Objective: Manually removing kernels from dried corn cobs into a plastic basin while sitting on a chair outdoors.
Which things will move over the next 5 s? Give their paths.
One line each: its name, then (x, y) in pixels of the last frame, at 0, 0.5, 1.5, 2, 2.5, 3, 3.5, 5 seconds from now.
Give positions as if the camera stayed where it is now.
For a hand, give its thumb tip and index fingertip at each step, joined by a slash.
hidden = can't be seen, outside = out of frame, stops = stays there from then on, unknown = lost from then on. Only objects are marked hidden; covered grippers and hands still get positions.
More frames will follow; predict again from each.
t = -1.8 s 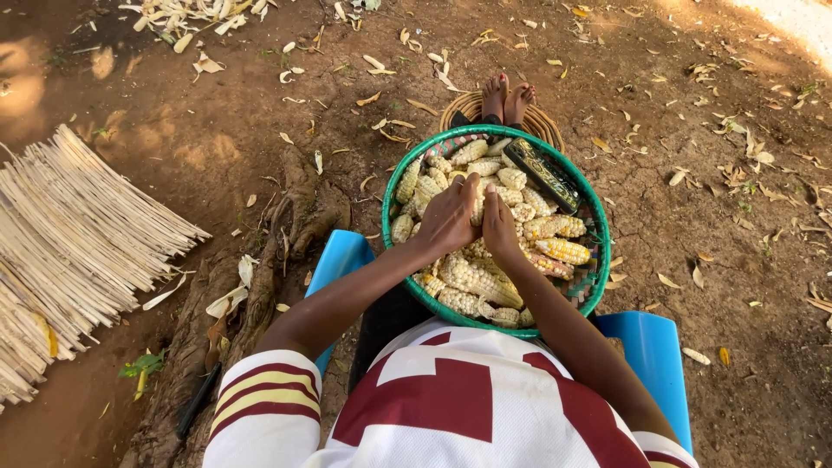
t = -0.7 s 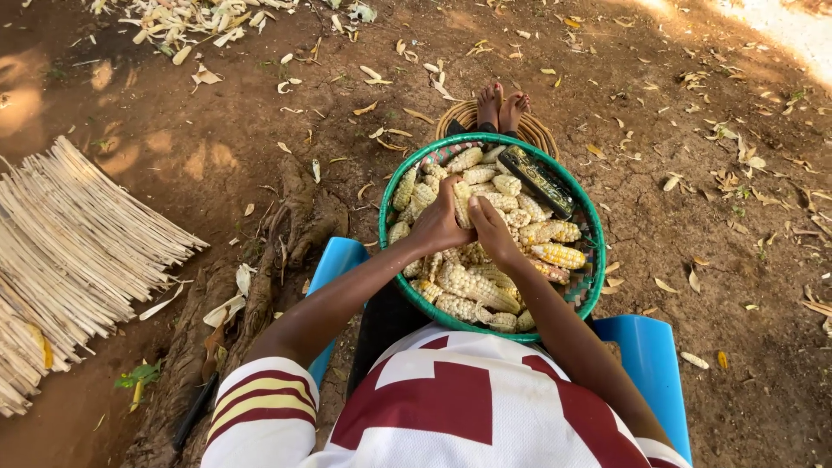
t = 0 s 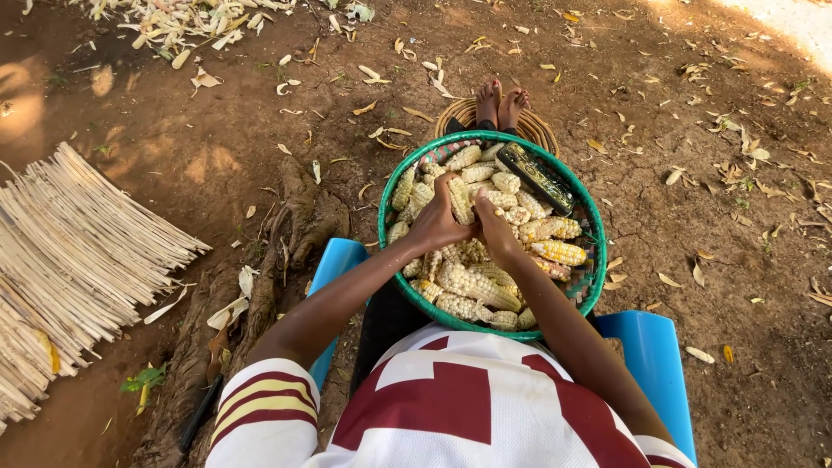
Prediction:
pale dried corn cob: (460, 202) (462, 201) (473, 210) (473, 212) (476, 213) (479, 216) (470, 208) (466, 194)
left hand: (482, 227)/(458, 183) (479, 226)/(464, 183) (479, 229)/(469, 188) (473, 232)/(472, 188) (479, 229)/(475, 190) (473, 231)/(480, 191) (458, 225)/(462, 187) (472, 211)/(468, 161)
right hand: (485, 198)/(469, 206) (464, 202)/(462, 211) (490, 186)/(483, 197) (475, 200)/(468, 194) (491, 183)/(478, 199) (493, 193)/(479, 227) (476, 192)/(471, 190) (475, 193)/(480, 185)

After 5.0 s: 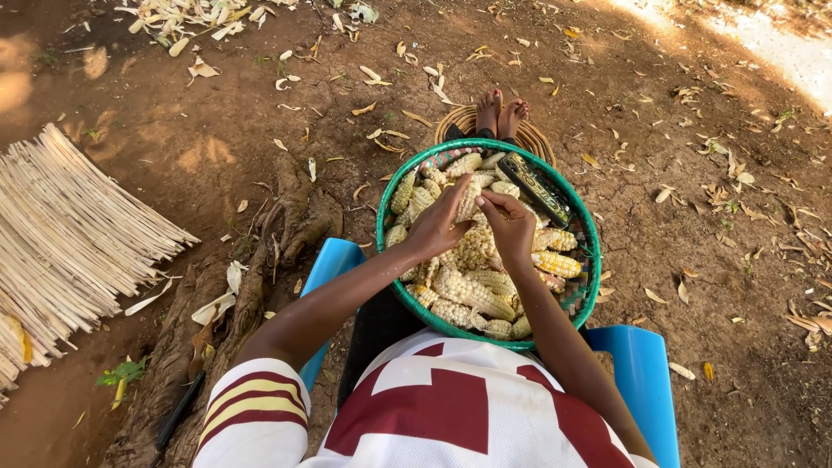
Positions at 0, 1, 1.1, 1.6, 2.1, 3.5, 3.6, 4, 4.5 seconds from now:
left hand: (473, 218)/(473, 168) (469, 218)/(477, 176) (471, 213)/(480, 172) (468, 218)/(482, 181) (471, 220)/(480, 180) (459, 230)/(479, 189) stops
right hand: (477, 200)/(483, 192) (491, 192)/(493, 189) (496, 190)/(497, 187) (495, 192)/(494, 187) (490, 195)/(486, 185) stops

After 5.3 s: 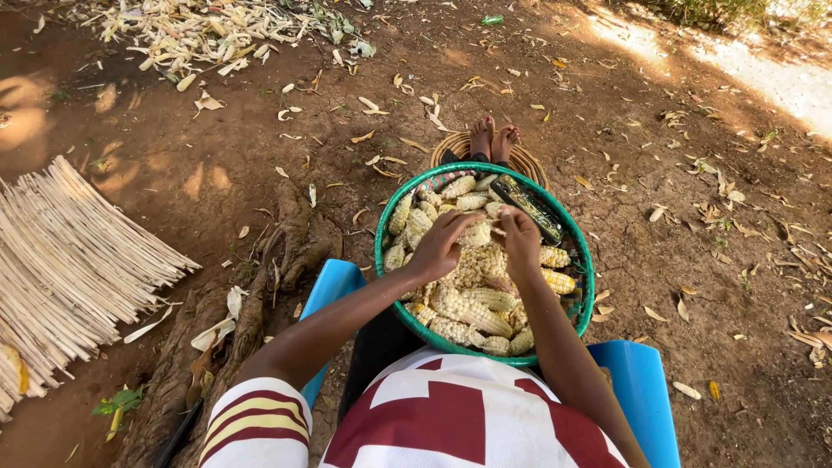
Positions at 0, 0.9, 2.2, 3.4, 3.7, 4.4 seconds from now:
pale dried corn cob: (474, 233) (467, 219) (471, 241) (459, 241) stops
left hand: (458, 240)/(485, 211) (463, 223)/(464, 206) (477, 253)/(477, 222) (460, 265)/(471, 229) (465, 262)/(473, 227) (456, 259)/(467, 224)
right hand: (507, 212)/(500, 213) (537, 203)/(531, 193) (493, 224)/(474, 225) (475, 238)/(462, 247) (479, 241)/(467, 247) (477, 238)/(464, 241)

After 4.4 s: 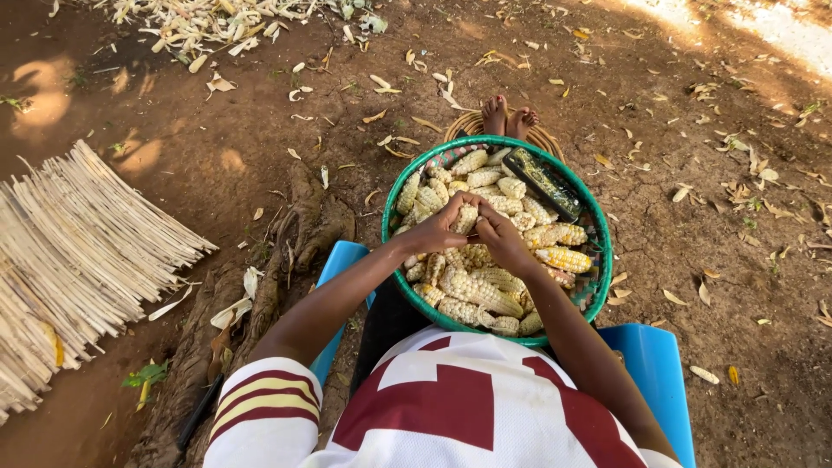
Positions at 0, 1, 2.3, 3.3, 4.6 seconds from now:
left hand: (465, 242)/(476, 205) (475, 230)/(482, 178) (484, 225)/(484, 184) (484, 236)/(488, 213) (485, 240)/(480, 214)
right hand: (487, 220)/(473, 223) (484, 208)/(473, 205) (491, 207)/(479, 201) (493, 214)/(477, 219) (494, 210)/(480, 206)

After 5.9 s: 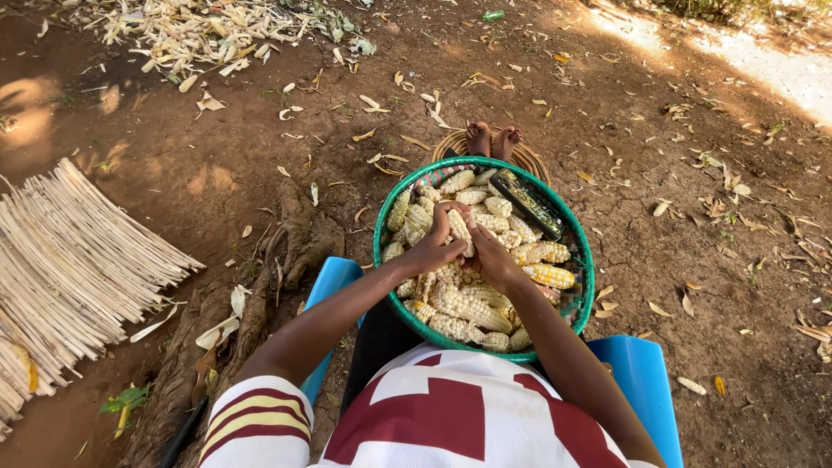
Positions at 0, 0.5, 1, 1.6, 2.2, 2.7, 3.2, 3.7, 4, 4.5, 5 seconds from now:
left hand: (463, 239)/(460, 214) (460, 239)/(460, 216) (467, 242)/(466, 217) (472, 250)/(475, 222) (475, 249)/(474, 221) (472, 243)/(471, 219) (472, 242)/(470, 216) (461, 237)/(463, 213) stops
right hand: (475, 224)/(462, 226) (478, 221)/(460, 226) (476, 229)/(466, 234) (479, 222)/(462, 222) (488, 213)/(463, 220) (481, 222)/(467, 221) (484, 225)/(472, 223) (497, 209)/(455, 221) (475, 225)/(456, 225) (484, 217)/(464, 218) (474, 220)/(457, 235)

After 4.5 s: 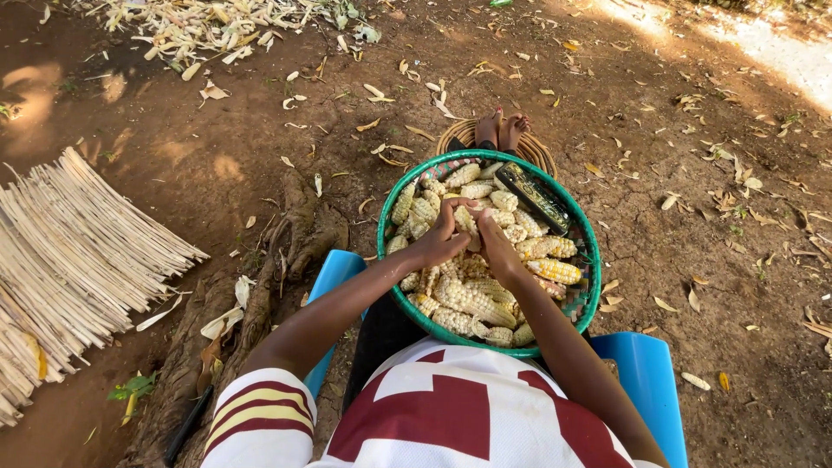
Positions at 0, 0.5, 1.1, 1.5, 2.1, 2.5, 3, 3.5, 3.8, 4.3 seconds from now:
left hand: (469, 231)/(469, 207) (477, 244)/(470, 204) (480, 246)/(474, 206) (479, 244)/(478, 214) (477, 244)/(475, 218) (475, 243)/(475, 217) (480, 243)/(478, 207) (475, 234)/(477, 192) (480, 236)/(484, 198) (473, 242)/(478, 198)
right hand: (489, 211)/(469, 212) (479, 214)/(461, 230) (475, 214)/(460, 213) (499, 215)/(474, 221) (477, 223)/(463, 223) (468, 226)/(458, 223) (492, 217)/(479, 216) (485, 215)/(472, 222) (487, 214)/(474, 211) (484, 219)/(477, 220)

